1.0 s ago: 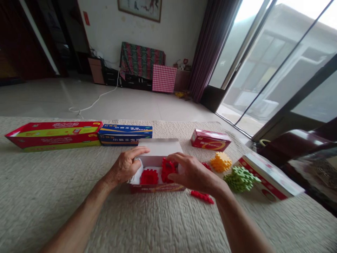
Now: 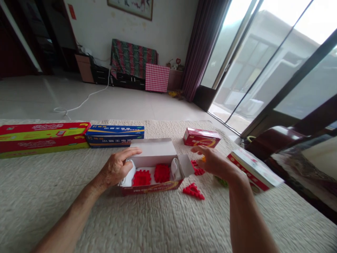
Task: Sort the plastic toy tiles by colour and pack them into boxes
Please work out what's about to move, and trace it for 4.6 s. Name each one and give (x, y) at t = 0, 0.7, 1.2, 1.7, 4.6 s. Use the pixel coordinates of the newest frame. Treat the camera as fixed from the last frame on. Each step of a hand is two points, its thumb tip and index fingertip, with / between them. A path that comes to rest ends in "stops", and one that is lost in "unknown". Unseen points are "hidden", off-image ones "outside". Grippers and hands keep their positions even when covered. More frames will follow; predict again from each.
red square plastic tile: (197, 167) (196, 164) (170, 156) (155, 172) hidden
right hand: (200, 160)/(190, 151) (199, 168)/(194, 162) (170, 165)/(166, 155) (149, 178)/(143, 168) (200, 167)/(196, 162)

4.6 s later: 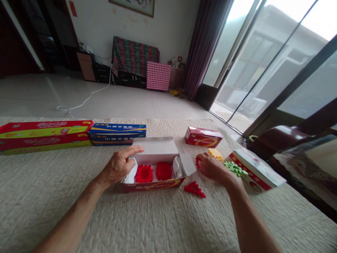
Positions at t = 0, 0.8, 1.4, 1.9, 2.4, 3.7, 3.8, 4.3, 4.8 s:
red square plastic tile: (199, 164) (164, 169) (163, 169) (163, 169) (163, 169) (163, 169) (163, 169) hidden hidden
red triangular plastic tile: (195, 188) (195, 188) (195, 188) (201, 180) (155, 166) (145, 172) stops
red triangular plastic tile: hidden hidden hidden (191, 191) (191, 191) (199, 185) (208, 173) (164, 166) (163, 169)
left hand: (132, 160)/(144, 151) (131, 160)/(144, 151) (133, 160)/(144, 151) (132, 160)/(143, 151) (130, 160)/(144, 151) (131, 161)/(144, 151) (131, 161)/(144, 151) (131, 160)/(144, 151) (124, 155)/(134, 146)
right hand: (201, 165)/(197, 161) (173, 169)/(164, 158) (201, 190)/(195, 180) (205, 183)/(203, 181) (159, 172)/(153, 166) (202, 186)/(199, 183) (207, 177)/(204, 171) (170, 168)/(163, 164) (189, 156)/(187, 149)

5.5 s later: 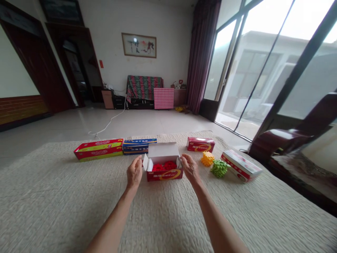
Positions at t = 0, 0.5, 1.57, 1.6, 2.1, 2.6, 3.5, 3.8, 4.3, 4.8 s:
red cardboard box with gold swirl: (164, 168) (165, 168) (164, 167) (164, 167) (165, 167) (165, 166) (177, 152) (177, 146) (170, 147) (170, 147)
left hand: (140, 160)/(142, 157) (148, 164)/(146, 154) (149, 167)/(151, 158) (149, 167)/(151, 159) (151, 166)/(153, 164) (151, 167)/(153, 167) (168, 156)/(173, 151) (168, 149)/(172, 145) (167, 147)/(170, 143) (168, 147)/(171, 142)
right hand: (183, 157)/(181, 156) (180, 163)/(179, 156) (178, 162)/(177, 158) (178, 162)/(177, 158) (178, 164)/(177, 161) (180, 166)/(177, 164) (186, 160)/(188, 156) (183, 156)/(185, 148) (197, 143)/(194, 141) (201, 143)/(199, 143)

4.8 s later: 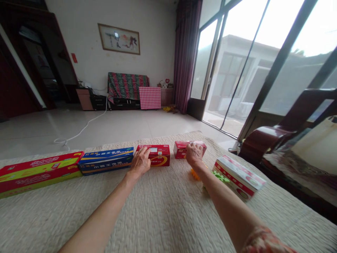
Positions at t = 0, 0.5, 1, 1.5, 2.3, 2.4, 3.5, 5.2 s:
red cardboard box with gold swirl: (190, 150) (170, 161) outside outside outside outside outside outside
left hand: (148, 158)/(152, 151) (144, 159)/(143, 146) outside/(108, 237) outside outside/(117, 240) outside/(113, 236) outside/(117, 216) outside
right hand: (190, 149)/(188, 149) (170, 162)/(165, 163) outside outside outside outside/(152, 241) outside unknown

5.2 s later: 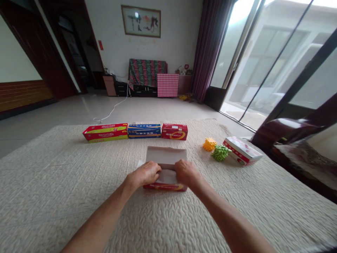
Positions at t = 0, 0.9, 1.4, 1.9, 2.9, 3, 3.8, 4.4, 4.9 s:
red cardboard box with gold swirl: (165, 176) (170, 177) (170, 179) (170, 179) (174, 178) stops
white packing sheet: (166, 176) (172, 178) (162, 173) (163, 175) (165, 172) (165, 171) (171, 155) (178, 166) (175, 169)
left hand: (157, 176)/(159, 179) (171, 169)/(170, 163) (153, 168)/(164, 164) (153, 169)/(164, 168) (157, 163)/(167, 164) (157, 162)/(167, 162) (160, 144)/(160, 139) (153, 156)/(162, 158) (161, 164)/(163, 168)

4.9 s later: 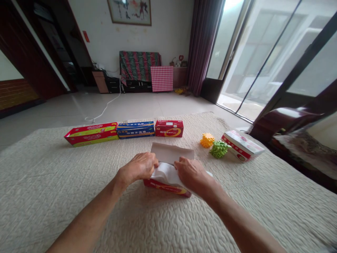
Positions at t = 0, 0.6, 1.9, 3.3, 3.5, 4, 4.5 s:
red cardboard box with gold swirl: (168, 181) (167, 178) (169, 156) (165, 182) (166, 173) (166, 162) (167, 161)
white packing sheet: (169, 174) (170, 171) (171, 165) (164, 164) (163, 161) (161, 170) (162, 167)
left hand: (153, 168)/(156, 173) (145, 158)/(156, 156) (143, 160)/(152, 161) (147, 170)/(151, 162) (146, 166)/(148, 160) (143, 165)/(147, 166) (143, 161)/(150, 157)
right hand: (180, 168)/(178, 171) (185, 170)/(176, 164) (191, 161)/(184, 159) (179, 182)/(176, 176) (177, 174)/(175, 169) (174, 169)/(176, 175) (175, 169)/(178, 168)

